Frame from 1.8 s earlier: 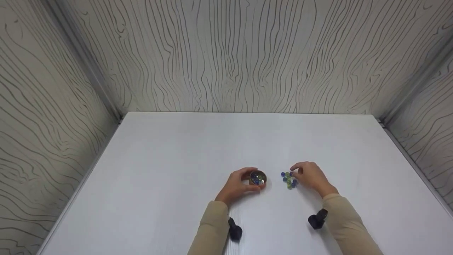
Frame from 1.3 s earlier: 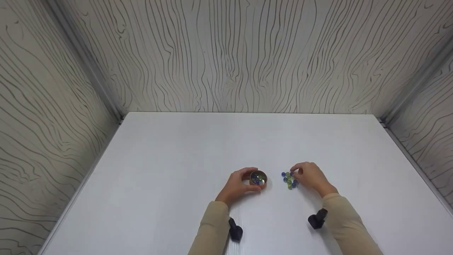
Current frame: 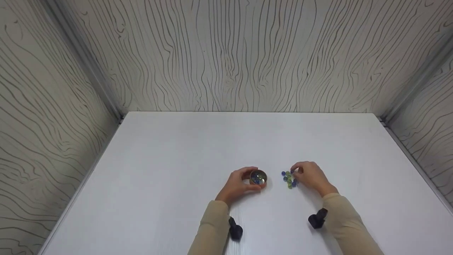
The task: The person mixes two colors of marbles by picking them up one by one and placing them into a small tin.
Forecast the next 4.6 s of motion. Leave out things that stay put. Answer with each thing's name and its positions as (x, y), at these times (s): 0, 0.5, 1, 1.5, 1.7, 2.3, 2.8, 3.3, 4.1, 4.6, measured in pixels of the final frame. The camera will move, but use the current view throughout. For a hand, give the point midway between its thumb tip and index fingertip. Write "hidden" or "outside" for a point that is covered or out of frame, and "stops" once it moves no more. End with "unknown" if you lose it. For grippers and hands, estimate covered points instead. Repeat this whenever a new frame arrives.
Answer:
blue glass marble: (292, 173) (292, 171) (290, 170) (288, 169) (286, 168) (280, 171) (277, 173) (273, 174) (267, 176) (266, 178)
right hand: (298, 179) (297, 178) (296, 177) (294, 176) (293, 175) (286, 177) (282, 179) (278, 181) (273, 182) (271, 183)

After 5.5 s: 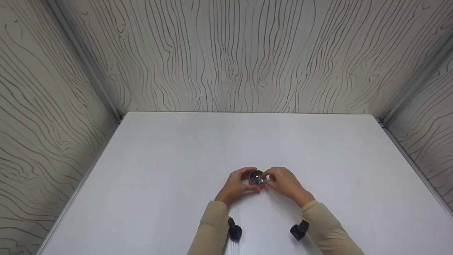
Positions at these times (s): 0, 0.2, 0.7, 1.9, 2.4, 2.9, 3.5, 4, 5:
right hand: (270, 185) (270, 185) (273, 183) (284, 176) (287, 177) (291, 178) (297, 180) (299, 185) (300, 187)

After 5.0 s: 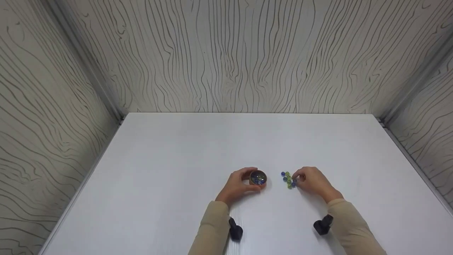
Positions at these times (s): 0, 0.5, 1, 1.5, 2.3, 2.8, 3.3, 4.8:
blue glass marble: (295, 181) (295, 180) (295, 179) (293, 177) (287, 177) (281, 178) (276, 178) (267, 178)
right hand: (301, 187) (301, 186) (302, 185) (299, 184) (293, 184) (287, 185) (281, 185) (273, 185)

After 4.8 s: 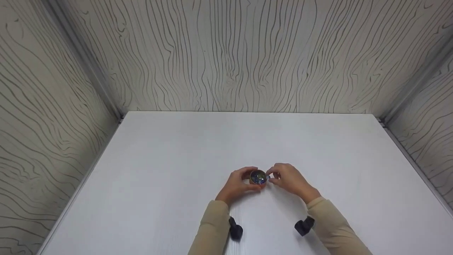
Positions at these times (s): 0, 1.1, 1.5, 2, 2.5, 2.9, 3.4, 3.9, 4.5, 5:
right hand: (273, 184) (270, 184) (270, 185) (271, 185) (272, 184) (276, 182) (280, 180) (284, 180) (289, 183) (293, 184)

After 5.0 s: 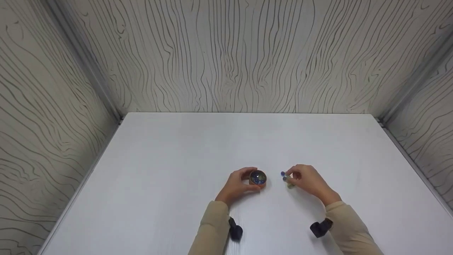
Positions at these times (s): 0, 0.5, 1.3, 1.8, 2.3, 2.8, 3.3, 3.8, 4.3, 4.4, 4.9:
right hand: (292, 184) (295, 186) (299, 190) (299, 191) (300, 191) (300, 191) (300, 190) (298, 190) (295, 189) (294, 189) (291, 189)

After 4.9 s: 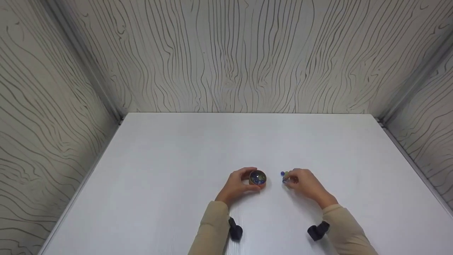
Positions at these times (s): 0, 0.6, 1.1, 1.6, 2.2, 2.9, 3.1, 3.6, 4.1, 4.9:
blue glass marble: (285, 181) (280, 181) (276, 180) (274, 180) (270, 179) (267, 179) (265, 179) (263, 179) hidden hidden
right hand: (291, 189) (285, 188) (280, 188) (278, 186) (276, 185) (272, 185) stops

